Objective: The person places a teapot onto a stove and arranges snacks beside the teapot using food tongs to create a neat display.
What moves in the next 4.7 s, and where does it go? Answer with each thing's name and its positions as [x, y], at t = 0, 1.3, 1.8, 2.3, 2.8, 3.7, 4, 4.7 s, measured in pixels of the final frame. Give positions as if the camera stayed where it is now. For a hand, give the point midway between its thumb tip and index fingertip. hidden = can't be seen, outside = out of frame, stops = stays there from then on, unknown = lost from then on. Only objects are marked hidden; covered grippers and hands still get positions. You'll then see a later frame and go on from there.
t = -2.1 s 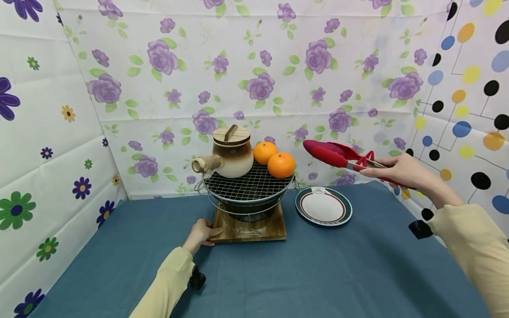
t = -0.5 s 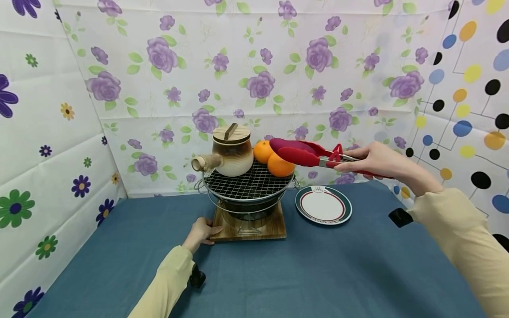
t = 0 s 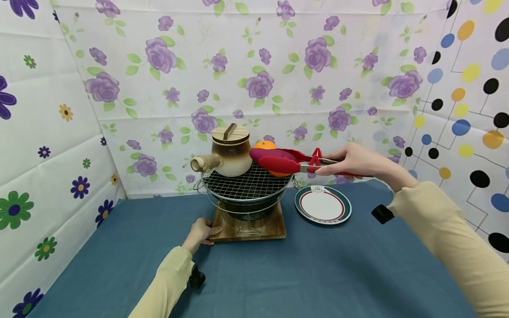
red food tongs: [311, 164] [285, 180] [282, 180] [281, 180] [282, 181] [285, 175] [285, 175] [291, 165]
purple sweet potato: [272, 155] [250, 179] stops
right hand: [314, 166] [289, 177] [286, 179] [285, 181] [286, 179] [288, 173] [288, 174] [294, 164]

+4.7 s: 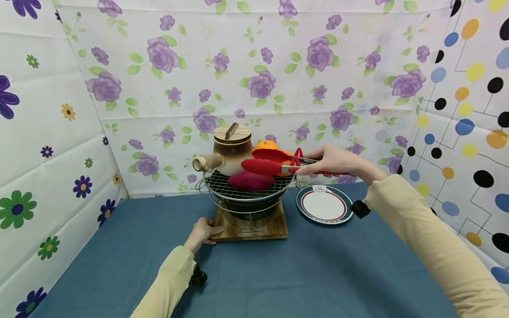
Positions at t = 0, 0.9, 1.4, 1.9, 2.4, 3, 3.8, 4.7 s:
red food tongs: [293, 164] [315, 147] [333, 147] [347, 151] [360, 161] [371, 173] [380, 188] [383, 199]
right hand: [296, 164] [313, 152] [332, 159] [345, 163] [358, 172] [370, 182] [376, 196] [378, 205]

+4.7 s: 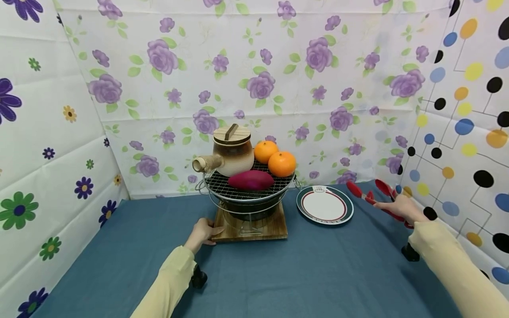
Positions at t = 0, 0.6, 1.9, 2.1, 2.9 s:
red food tongs: [383, 200] [382, 202] [383, 209] stops
right hand: [378, 206] [376, 208] [379, 217] stops

